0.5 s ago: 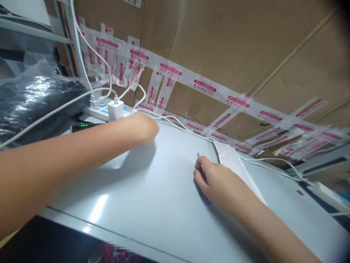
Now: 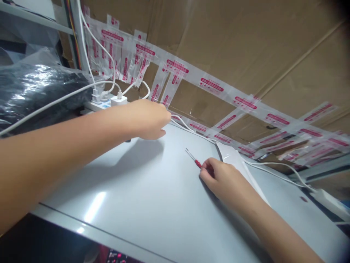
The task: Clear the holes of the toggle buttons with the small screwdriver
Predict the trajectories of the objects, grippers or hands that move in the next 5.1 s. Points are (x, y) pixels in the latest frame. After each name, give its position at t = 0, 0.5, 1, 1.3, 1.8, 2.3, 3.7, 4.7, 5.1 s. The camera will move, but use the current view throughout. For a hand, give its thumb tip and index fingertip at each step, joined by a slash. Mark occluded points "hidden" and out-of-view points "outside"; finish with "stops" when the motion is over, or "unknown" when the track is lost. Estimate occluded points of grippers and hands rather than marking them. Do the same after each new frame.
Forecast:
small screwdriver with purple and red handle: (200, 166) (199, 157) (193, 152) (194, 150) (203, 158) (206, 156) (207, 155) (198, 157) (198, 157)
left hand: (163, 133)/(155, 132) (197, 137)/(187, 145) (198, 131)/(196, 134) (197, 126)/(195, 130) (199, 139)/(197, 141) (203, 140)/(196, 142) (151, 135)/(155, 136) (190, 148)/(191, 144) (189, 148)/(193, 144)
right hand: (205, 171)/(204, 175) (199, 161)/(200, 168) (192, 164)/(191, 164) (188, 165)/(191, 173) (195, 159)/(196, 171) (204, 158)/(206, 174) (205, 157)/(206, 171) (197, 161)/(191, 169) (196, 161)/(189, 166)

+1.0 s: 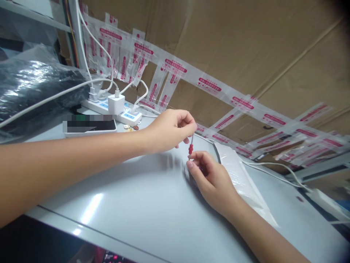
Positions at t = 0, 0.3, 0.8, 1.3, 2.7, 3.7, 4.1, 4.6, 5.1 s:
small screwdriver with purple and red handle: (191, 150) (192, 148) (201, 157) (204, 155) (204, 154) (195, 156) stops
left hand: (196, 129)/(194, 133) (195, 124)/(193, 128) (196, 138)/(195, 139) (201, 138)/(193, 140) (149, 134)/(153, 135) (187, 146)/(189, 143) (186, 147)/(190, 142) (189, 142)/(193, 141) (194, 139)/(185, 147)
right hand: (189, 163)/(188, 163) (186, 163)/(189, 172) (192, 158)/(194, 170) (202, 156)/(203, 172) (203, 156)/(203, 170) (195, 160)/(188, 168) (194, 160)/(187, 165) (194, 159)/(188, 164) (196, 158)/(188, 162)

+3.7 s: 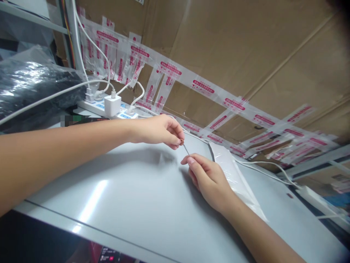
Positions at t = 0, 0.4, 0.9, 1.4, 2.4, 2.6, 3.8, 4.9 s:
dark brown toggle button: (182, 142) (182, 142) (182, 140) (181, 141) (182, 145) hidden hidden (180, 151)
left hand: (181, 145)/(183, 142) (180, 146)/(184, 142) (183, 141)/(186, 141) (187, 138)/(179, 146) (182, 147)/(177, 153) (181, 148)/(173, 154) (174, 152)/(171, 158) (174, 152)/(176, 156)
right hand: (189, 159)/(183, 167) (188, 158)/(182, 164) (188, 158)/(183, 163) (190, 156)/(182, 161) (187, 158)/(185, 170) (187, 159)/(185, 169) (186, 162)/(193, 176) (187, 163)/(193, 177)

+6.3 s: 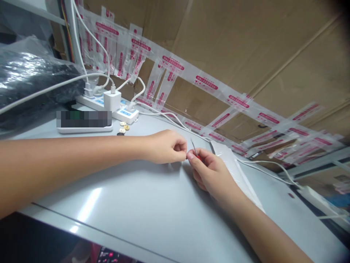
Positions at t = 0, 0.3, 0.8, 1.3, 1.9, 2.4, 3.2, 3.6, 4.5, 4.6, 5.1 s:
dark brown toggle button: (186, 156) (186, 156) (186, 156) (180, 150) (177, 156) hidden hidden hidden (178, 155) stops
left hand: (186, 159)/(181, 161) (188, 157)/(182, 160) (187, 157)/(182, 159) (182, 154)/(177, 158) (179, 148)/(173, 152) (182, 149)/(179, 152) (182, 152)/(186, 152) (184, 154)/(187, 154) (172, 142)/(181, 146) (171, 141)/(175, 148) (178, 149)/(179, 153)

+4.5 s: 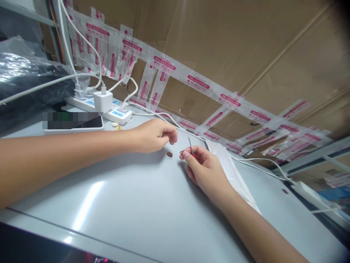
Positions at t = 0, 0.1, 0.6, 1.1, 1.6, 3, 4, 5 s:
dark brown toggle button: (170, 154) (170, 154) (170, 154) (180, 156) (179, 157) (178, 145) (181, 148) (183, 149)
left hand: (164, 141)/(173, 145) (162, 140)/(167, 148) (170, 148)/(171, 152) (179, 154)/(179, 155) (178, 154)/(178, 157) (175, 149)/(179, 147) (181, 150)/(183, 149) (183, 153)/(184, 152)

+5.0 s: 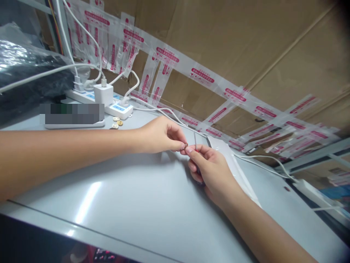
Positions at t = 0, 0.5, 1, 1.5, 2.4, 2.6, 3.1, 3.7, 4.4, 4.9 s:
small screwdriver with purple and red handle: (196, 151) (199, 154) (202, 156) (202, 155) (205, 153) (206, 153) (202, 155) (196, 156) (195, 156) (199, 154)
dark brown toggle button: (186, 145) (187, 147) (188, 145) (185, 147) (185, 148) (186, 149) (183, 151) hidden hidden (185, 155)
left hand: (186, 150)/(187, 148) (187, 151)/(188, 149) (188, 151)/(190, 149) (183, 150)/(188, 153) (186, 150)/(186, 152) (185, 149)/(184, 153) (183, 157)/(176, 151) (181, 163)/(174, 156) (182, 161)/(174, 158) (183, 166)/(177, 155)
right hand: (184, 147)/(185, 154) (184, 147)/(186, 154) (187, 146)/(187, 153) (188, 146)/(188, 153) (189, 147)/(189, 154) (188, 147)/(187, 153) (186, 149)/(187, 156) (182, 155)/(187, 163) (182, 156)/(187, 162) (185, 155)/(191, 159)

